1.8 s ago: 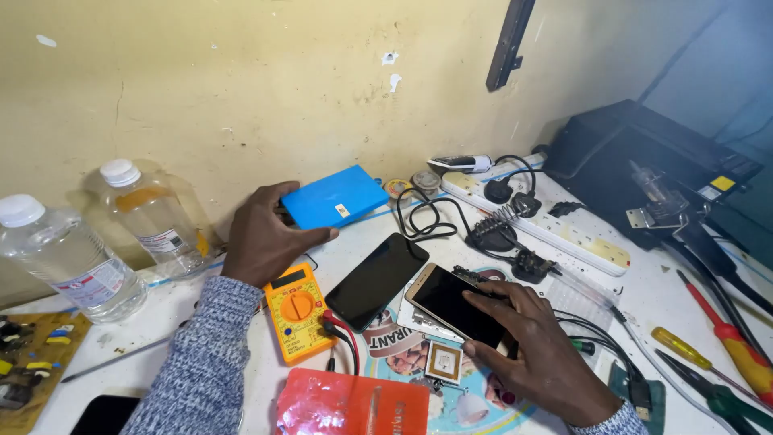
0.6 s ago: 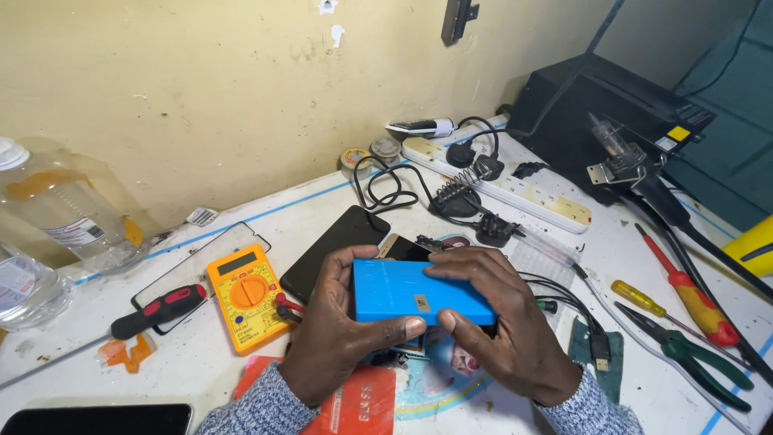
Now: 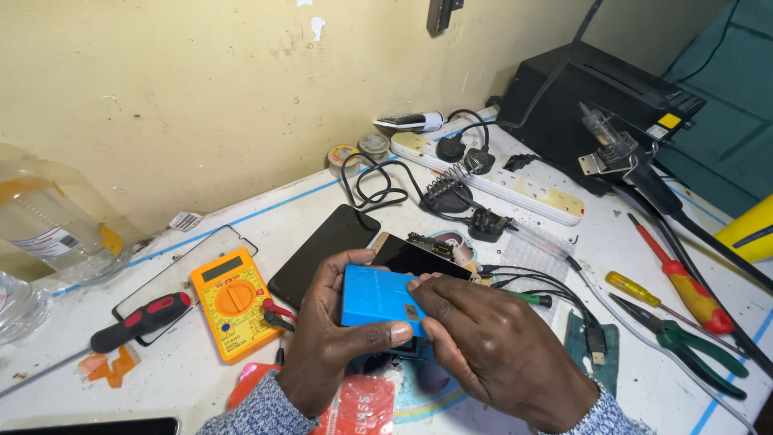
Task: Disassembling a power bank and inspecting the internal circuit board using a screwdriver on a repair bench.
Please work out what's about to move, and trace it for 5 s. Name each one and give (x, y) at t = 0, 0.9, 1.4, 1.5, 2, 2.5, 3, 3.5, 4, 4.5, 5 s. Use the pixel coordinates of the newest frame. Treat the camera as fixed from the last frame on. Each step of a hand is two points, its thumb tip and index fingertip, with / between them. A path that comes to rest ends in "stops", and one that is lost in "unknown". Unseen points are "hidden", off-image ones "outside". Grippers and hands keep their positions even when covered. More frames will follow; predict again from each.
blue plastic case base: (384, 314) (383, 321) (399, 298) (396, 296) (343, 261) (349, 265) (348, 266) (366, 274) (368, 274) (357, 281) (367, 287)
blue plastic case lid: (384, 292) (383, 303) (400, 279) (398, 277) (341, 245) (348, 249) (348, 250) (365, 255) (368, 255) (357, 262) (367, 266)
green precision screwdriver: (527, 297) (527, 297) (527, 297) (527, 297) (527, 297) (500, 306) (550, 291) (529, 282) (587, 273) hidden hidden
left hand: (403, 330)/(373, 257) (404, 336)/(379, 263) (386, 306)/(357, 248) (382, 303)/(351, 250) (325, 265)/(289, 231) (336, 269)/(298, 231) (334, 271)/(299, 231) (354, 282)/(313, 230) (356, 282)/(320, 234) (360, 283)/(327, 245) (370, 290)/(335, 248)
right hand: (425, 325)/(411, 288) (433, 335)/(414, 305) (663, 299)/(663, 286) (664, 314)/(661, 296) (491, 337)/(486, 319) (506, 301)/(497, 271) (555, 295)/(544, 278) (563, 275)/(547, 266) (625, 259)/(581, 222) (411, 316)/(422, 298) (433, 317)/(451, 306)

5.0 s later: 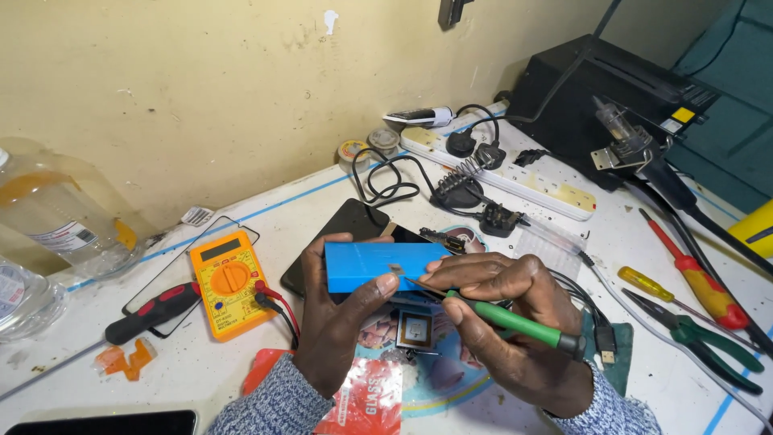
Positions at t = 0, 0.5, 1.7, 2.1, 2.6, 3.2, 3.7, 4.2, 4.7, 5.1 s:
blue plastic case base: (386, 278) (383, 281) (392, 289) (382, 286) (393, 295) (442, 317) (436, 303) (430, 301) (422, 296) (423, 295)
blue plastic case lid: (386, 257) (385, 261) (392, 270) (384, 267) (396, 270) (476, 214) (549, 249) (530, 271) (517, 260) (517, 260)
green precision screwdriver: (501, 317) (496, 349) (534, 329) (531, 416) (521, 342) (586, 271) (646, 244) (598, 248) (585, 265) (507, 282)
small circuit board: hidden hidden hidden hidden hidden (486, 303) (453, 311) (449, 312) (440, 314) (443, 325)
left hand: (387, 282)/(350, 240) (392, 283)/(353, 246) (401, 290)/(366, 250) (395, 284)/(355, 251) (390, 291)/(366, 247) (428, 352)/(415, 250) (423, 347)/(396, 248) (424, 341)/(385, 248) (416, 318)/(377, 249) (416, 313)/(379, 252)
right hand: (456, 307)/(475, 295) (431, 313)/(430, 303) (452, 305)/(477, 308) (428, 310)/(448, 330) (445, 290)/(426, 260) (555, 201)/(545, 217) (592, 209)/(601, 254) (553, 233)/(565, 220) (548, 245)/(530, 287) (470, 299)/(464, 294)

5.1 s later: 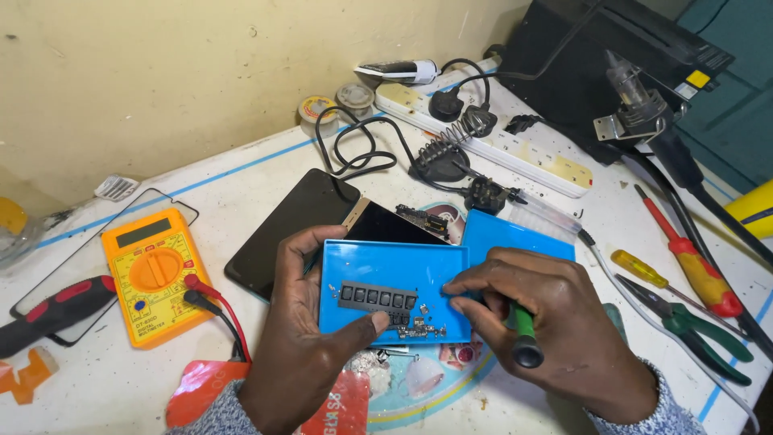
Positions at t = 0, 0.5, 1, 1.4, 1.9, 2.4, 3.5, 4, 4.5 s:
blue plastic case base: (395, 292) (390, 291) (362, 264) (364, 265) (377, 278) (379, 280) (388, 288) (261, 190) (219, 175)
green precision screwdriver: (522, 324) (489, 324) (510, 359) (506, 363) (578, 323) (485, 342) (532, 301) (590, 275) (596, 278)
small circuit board: (419, 329) (421, 332) (400, 295) (399, 297) (408, 316) (405, 321) (436, 289) (485, 253) (480, 254)
left hand: (386, 316)/(342, 239) (383, 313)/(340, 239) (353, 290)/(295, 229) (354, 289)/(296, 228) (356, 296)/(318, 224) (357, 287)/(328, 227) (356, 286)/(334, 238) (195, 173)/(188, 154) (156, 168)/(168, 148)
right hand: (452, 301)/(445, 294) (444, 301)/(450, 304) (464, 338)/(465, 340) (463, 336)/(453, 336) (501, 287)/(493, 275) (426, 323)/(410, 300) (456, 284)/(460, 282) (503, 256)/(481, 239) (511, 253)/(487, 237)

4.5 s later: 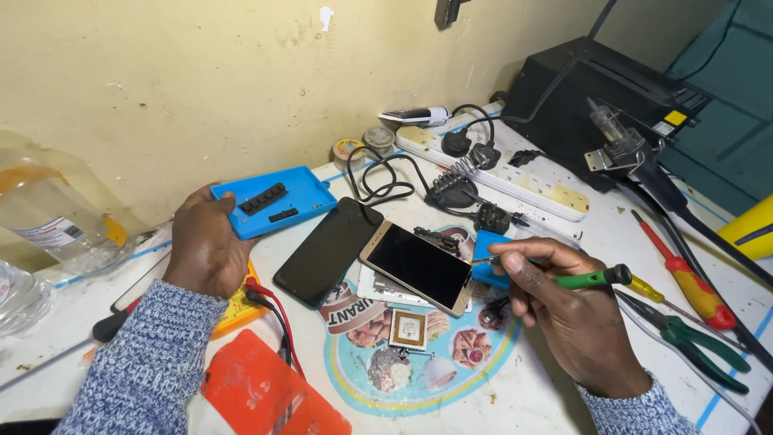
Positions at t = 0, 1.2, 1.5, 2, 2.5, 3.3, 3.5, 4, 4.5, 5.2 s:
green precision screwdriver: (580, 279) (565, 302) (568, 308) (569, 312) (559, 309) (582, 314) (594, 315) (605, 322) (524, 340) (421, 363)
small circuit board: (486, 262) (467, 277) (470, 286) (470, 291) (465, 285) (476, 289) (482, 293) (494, 310) (418, 247) (424, 251)
left hand: (231, 196)/(239, 180) (394, 241)/(391, 212) (463, 296)/(463, 259) (460, 296)/(467, 277) (449, 288)/(457, 289) (458, 291)/(469, 277) (475, 308)/(483, 270) (502, 324)/(501, 280) (407, 256)/(415, 233) (412, 255)/(411, 252)
right hand: (510, 260)/(492, 249) (484, 288)/(483, 268) (486, 294)/(483, 274) (487, 299)/(482, 279) (482, 291)/(473, 274) (492, 304)/(490, 282) (504, 308)/(504, 288) (519, 318)/(515, 300) (471, 332)/(455, 313) (433, 390)/(418, 346)

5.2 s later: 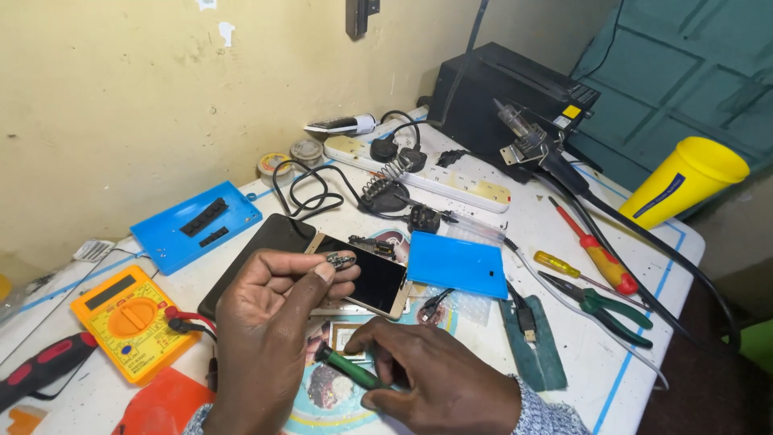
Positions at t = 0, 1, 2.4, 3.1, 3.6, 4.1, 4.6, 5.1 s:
green precision screwdriver: (356, 372) hidden (361, 405) stops
small circuit board: (339, 260) (395, 329) (383, 322) (404, 314) (420, 340) (422, 340) (420, 337) (404, 310)
clear-handled soldering iron: (478, 228) (481, 214) (452, 116) (458, 161) stops
left hand: (327, 266)/(328, 263) (392, 328)/(392, 313) (384, 325)/(381, 306) (397, 325)/(386, 294) (389, 384)/(383, 319) (380, 393)/(391, 324) unknown
right hand: (365, 398)/(349, 355) (482, 220)/(481, 220) (471, 100)/(450, 114) (449, 292)/(445, 257) (443, 343)/(457, 308) (447, 339)/(460, 307) (450, 337)/(460, 305) (423, 307)/(421, 301)

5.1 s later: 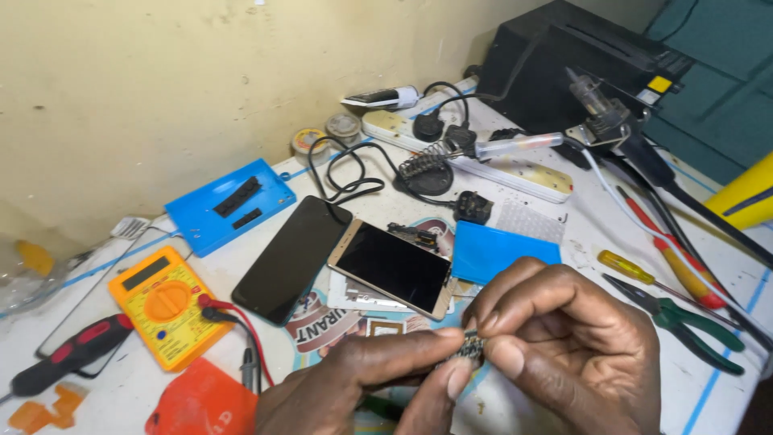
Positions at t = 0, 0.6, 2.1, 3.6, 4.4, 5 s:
small circuit board: (471, 346) (440, 327) hidden (621, 403) (621, 404) (570, 390)
clear bottle of liquid with white cap: hidden outside (568, 256) outside outside outside
left hand: (454, 352)/(448, 326) (433, 342)/(448, 307) (411, 335)/(414, 339) (621, 415)/(623, 397) (623, 417)/(607, 384) (545, 402)/(548, 369)
right hand: (498, 347)/(493, 335) (387, 219)/(400, 250) (520, 361)/(527, 232) outside outside (734, 382)/outside

